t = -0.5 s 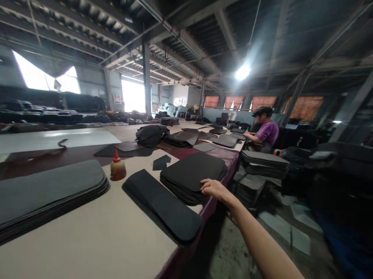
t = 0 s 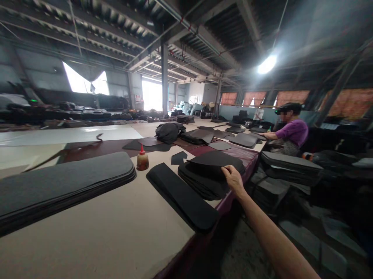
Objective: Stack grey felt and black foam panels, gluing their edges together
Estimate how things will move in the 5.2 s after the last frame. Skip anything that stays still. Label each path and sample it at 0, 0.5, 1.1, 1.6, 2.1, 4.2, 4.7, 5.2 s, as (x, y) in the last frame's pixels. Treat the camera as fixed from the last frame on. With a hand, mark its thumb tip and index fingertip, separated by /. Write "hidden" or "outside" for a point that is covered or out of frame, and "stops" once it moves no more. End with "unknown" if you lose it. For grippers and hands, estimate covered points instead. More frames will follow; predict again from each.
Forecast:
black rounded foam panel: (214, 161) (209, 182) outside outside (90, 278) outside stops
glue bottle with red nozzle: (142, 160) (142, 160) (142, 160) (142, 160) (142, 160) (142, 160) (142, 161) (98, 199)
right hand: (222, 168)/(221, 171) (185, 167)/(184, 168) outside (165, 243)/(156, 242) (160, 246)/(153, 241) (145, 166)/(149, 159) (138, 164)/(146, 160) (102, 211)/(103, 191)

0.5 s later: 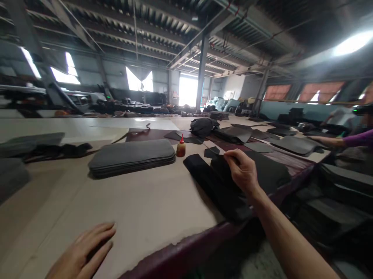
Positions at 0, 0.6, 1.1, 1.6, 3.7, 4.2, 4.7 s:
black rounded foam panel: (251, 174) (146, 220) (149, 220) (150, 217) (145, 216) stops
glue bottle with red nozzle: (181, 148) (181, 148) (181, 148) (181, 148) (181, 148) (181, 148) (158, 167)
left hand: (110, 248)/(114, 235) (71, 254)/(80, 240) (76, 236)/(80, 231) (66, 244)/(67, 229) unknown
right hand: (228, 157)/(226, 158) (137, 247)/(135, 240) (197, 217)/(190, 214) (193, 217)/(187, 212) (184, 153)/(187, 147) (177, 151)/(183, 148) (160, 176)/(159, 164)

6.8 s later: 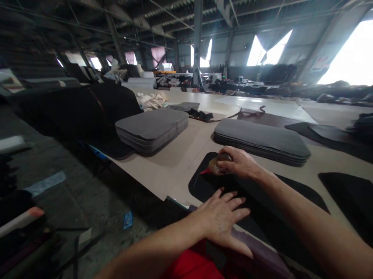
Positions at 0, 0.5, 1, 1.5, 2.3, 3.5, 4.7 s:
glue bottle with red nozzle: (219, 165) (228, 147) (243, 148) (301, 169) outside outside (220, 184)
left hand: (257, 258)/(253, 211) (256, 257)/(253, 211) (255, 257)/(253, 211) (231, 202)/(238, 192) (231, 204)/(232, 170) (234, 200)/(234, 170) (225, 170)/(234, 164)
right hand: (221, 162)/(220, 158) (226, 146)/(228, 143) (242, 145)/(244, 142) (302, 163)/(303, 160) outside outside (226, 183)/(225, 174)

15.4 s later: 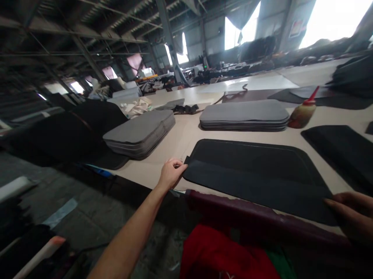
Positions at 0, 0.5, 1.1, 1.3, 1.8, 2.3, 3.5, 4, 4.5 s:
glue bottle with red nozzle: (302, 115) (302, 115) (302, 115) (302, 115) (302, 115) (302, 115) (302, 115) (296, 114) (288, 113)
long black strip with rounded corners: (251, 186) (251, 186) (249, 187) (250, 188) (249, 188) (246, 185) (236, 176) stops
left hand: (185, 166)/(184, 169) (186, 168)/(184, 171) (183, 166)/(183, 160) (180, 179)/(188, 177) (180, 176)/(186, 177) (216, 192)/(224, 174) unknown

